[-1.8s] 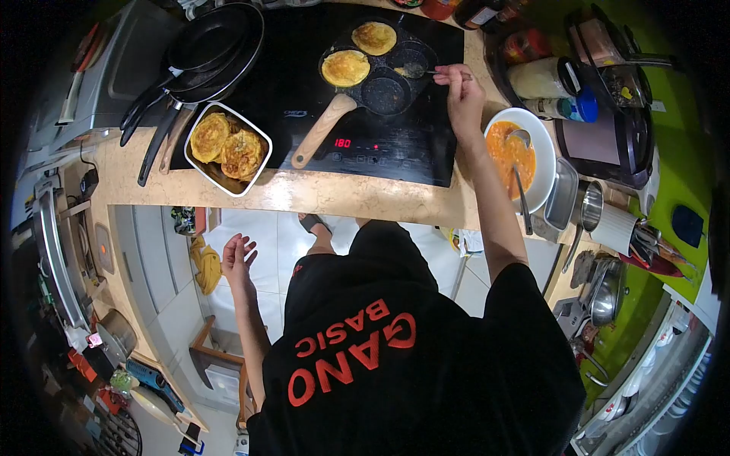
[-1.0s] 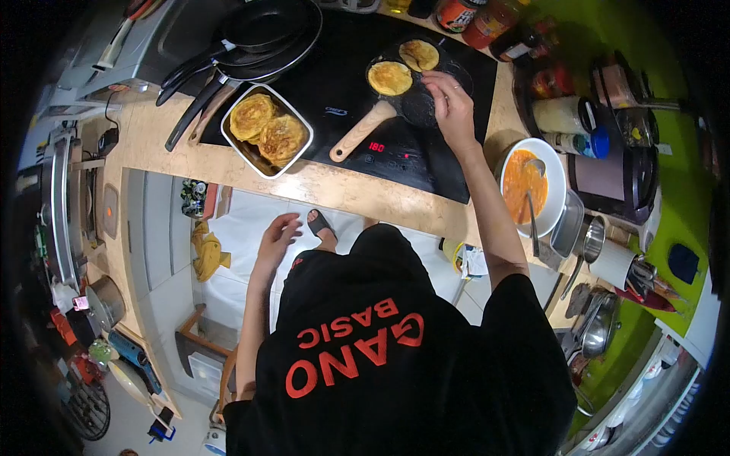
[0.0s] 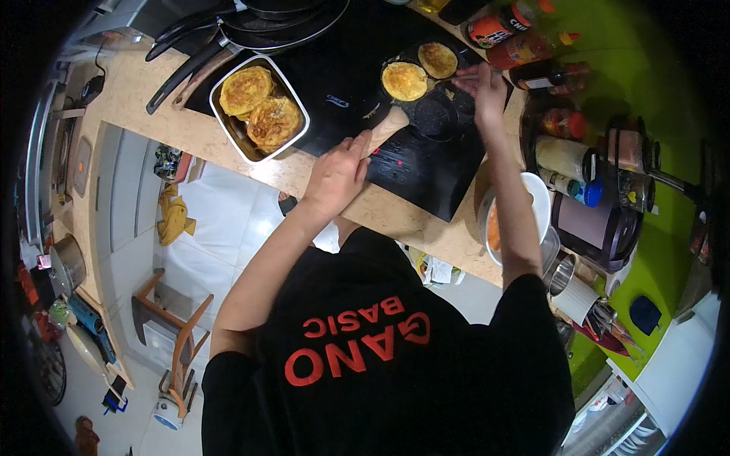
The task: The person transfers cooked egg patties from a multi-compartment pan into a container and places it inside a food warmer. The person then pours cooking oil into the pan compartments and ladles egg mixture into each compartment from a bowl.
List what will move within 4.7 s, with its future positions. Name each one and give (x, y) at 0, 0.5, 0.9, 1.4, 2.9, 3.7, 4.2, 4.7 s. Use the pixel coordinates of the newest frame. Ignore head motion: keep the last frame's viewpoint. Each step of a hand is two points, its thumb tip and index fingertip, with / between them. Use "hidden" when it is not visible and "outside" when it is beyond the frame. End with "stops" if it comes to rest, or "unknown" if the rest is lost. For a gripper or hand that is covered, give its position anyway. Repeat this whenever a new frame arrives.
metal spoon: (449, 79) (450, 97) (457, 103) (407, 86) (301, 72) (480, 73) (473, 58) (466, 46)
round egg patty: (404, 81) (405, 81) (415, 81) (355, 73) (246, 88) stops
left hand: (365, 161)/(368, 131) (370, 167)/(371, 138) (352, 183)/(353, 158) (240, 212)/(236, 198) (219, 295)/(222, 294) (226, 294)/(226, 292) (258, 264)/(256, 259) (264, 272)/(261, 268)
right hand: (481, 62)/(468, 68) (485, 97)/(466, 97) (492, 109)/(476, 107) (457, 92)/(440, 90) (332, 50)/(317, 60) (495, 76)/(489, 72) (456, 71)/(454, 63) (496, 27)/(485, 31)

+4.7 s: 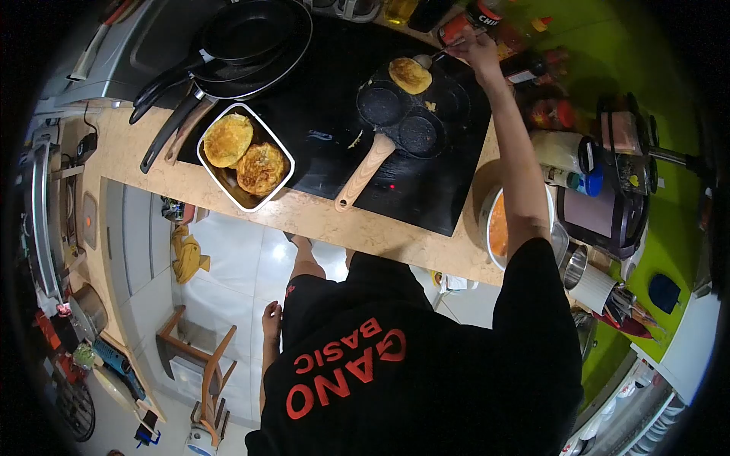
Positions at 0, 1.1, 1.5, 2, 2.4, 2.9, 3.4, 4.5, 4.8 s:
metal spoon: (438, 55) (439, 61) (451, 80) (463, 97) (422, 61) (439, 63) (450, 73) (339, 91) (269, 108)
round egg patty: (409, 75) (406, 76) (407, 74) (411, 79) (408, 76) (408, 79) (411, 73) (301, 102) (242, 126)
four-compartment pan with wooden handle: (413, 105) (413, 105) (410, 106) (411, 109) (411, 109) (412, 109) (407, 112) (332, 150) (332, 150)
left hand: (279, 305)/(276, 301) (334, 224)/(325, 209) (370, 177)/(360, 179) stops
right hand: (464, 29)/(454, 35) (460, 29)/(453, 38) (484, 75)/(471, 77) (502, 82)/(485, 87) (433, 60)/(425, 55) (455, 36)/(448, 42) (473, 60)/(464, 66) (377, 63)/(367, 74) (292, 74)/(286, 86)

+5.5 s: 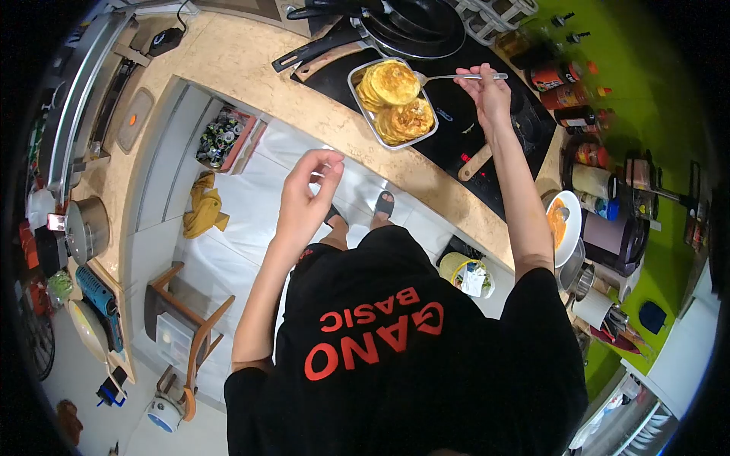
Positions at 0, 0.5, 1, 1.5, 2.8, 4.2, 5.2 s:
metal spoon: (451, 76) (447, 83) (460, 111) (410, 141) (446, 79) (252, 115) (241, 20)
round egg patty: (394, 82) (390, 87) (386, 112) (372, 122) (189, 54) stops
rectangular steel container: (394, 104) (394, 104) (394, 104) (394, 104) (394, 104) (194, 155) (195, 43)
left hand: (339, 167)/(339, 160) (368, 96)/(363, 94) (375, 113)/(366, 107) (371, 123)/(364, 108) (347, 125)/(345, 126) (168, 175)/(172, 181) (171, 64)/(175, 60)
right hand: (486, 64)/(474, 70) (482, 71)/(469, 76) (488, 103)/(473, 106) (416, 161)/(417, 155) (445, 82)/(449, 90) (212, 122)/(218, 122) (217, 17)/(218, 18)

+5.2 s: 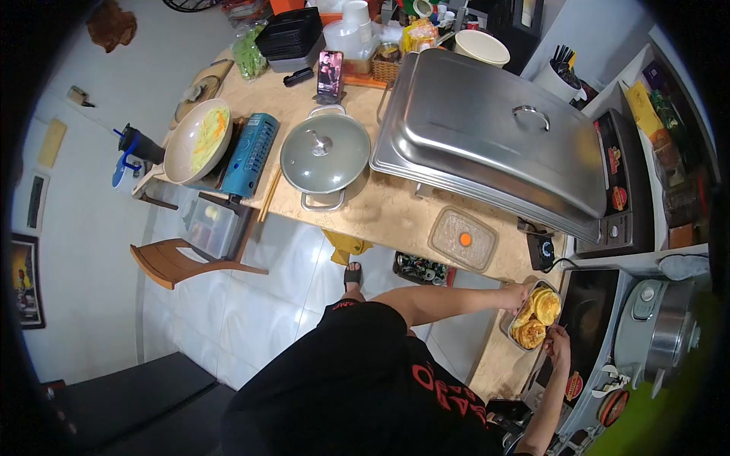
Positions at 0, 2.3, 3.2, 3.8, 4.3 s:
steel food warmer lid: (502, 131) hidden hidden (135, 277) (145, 261)

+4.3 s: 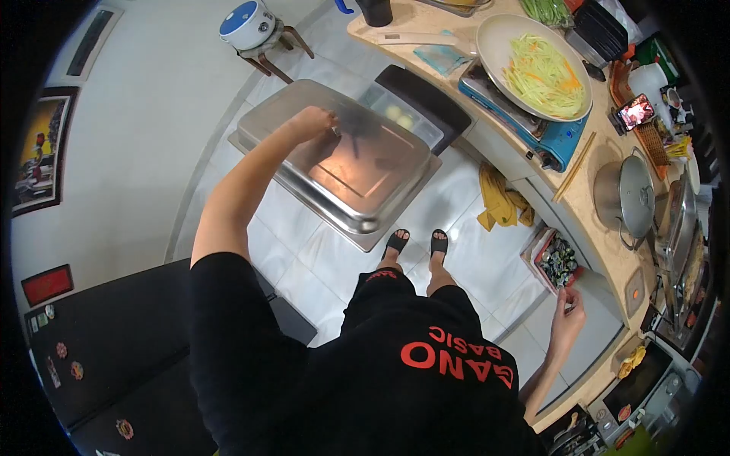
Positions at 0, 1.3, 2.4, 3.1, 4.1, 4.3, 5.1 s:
metal spoon: hidden hidden (610, 382) (634, 400) (671, 299) (673, 299) (663, 322)
rectangular steel container: (631, 359) (631, 359) (630, 357) (650, 361) (683, 242) stops
steel food warmer lid: (334, 154) (353, 159) (563, 266) stops
left hand: (325, 124)/(334, 120) (354, 136)/(361, 135) (637, 343)/(637, 342) (658, 347)/(658, 345) (687, 219)/(684, 216) (692, 227)/(690, 225) (675, 269)/(681, 262)
right hand: (564, 289)/(565, 290) (534, 348)/(533, 354) (621, 379)/(621, 377) (638, 388)/(640, 387) (689, 275)/(685, 271) (687, 280)/(684, 273) (665, 301)/(680, 288)

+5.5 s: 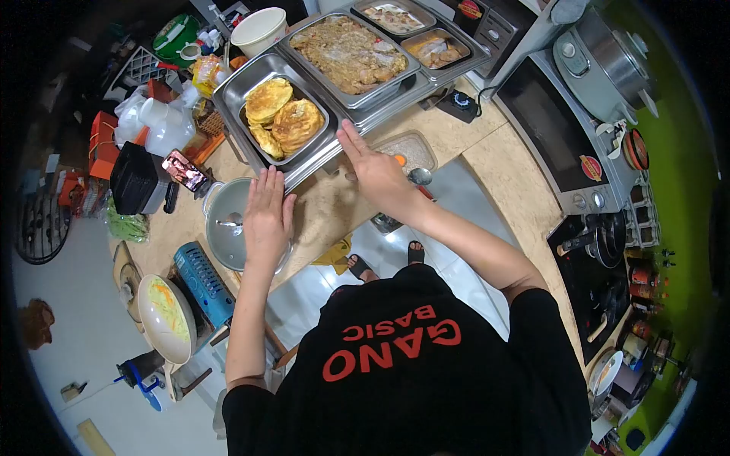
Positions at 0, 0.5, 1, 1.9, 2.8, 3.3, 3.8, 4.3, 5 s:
metal spoon: (411, 173) (477, 139) (487, 126) hidden (424, 367) (417, 377) (439, 348) hidden hidden
steel food warmer lid: (267, 398) (267, 398) (267, 398) (267, 398) (237, 413) (241, 417) outside (317, 452) (332, 62)
left hand: (290, 196)/(279, 174) (298, 197)/(284, 172) (327, 225)/(311, 196) (356, 385)/(345, 384) (242, 396)/(239, 395) (239, 400)/(237, 400) (262, 448)/(261, 455) outside (354, 14)/(315, 22)
right hand: (366, 172)/(346, 132) (441, 114)/(441, 75) (449, 102)/(449, 67) (453, 142)/(441, 112) (419, 370)/(430, 372) (410, 379)/(420, 379) (433, 353)/(442, 354) (471, 337)/(473, 335) (465, 317)/(461, 321)

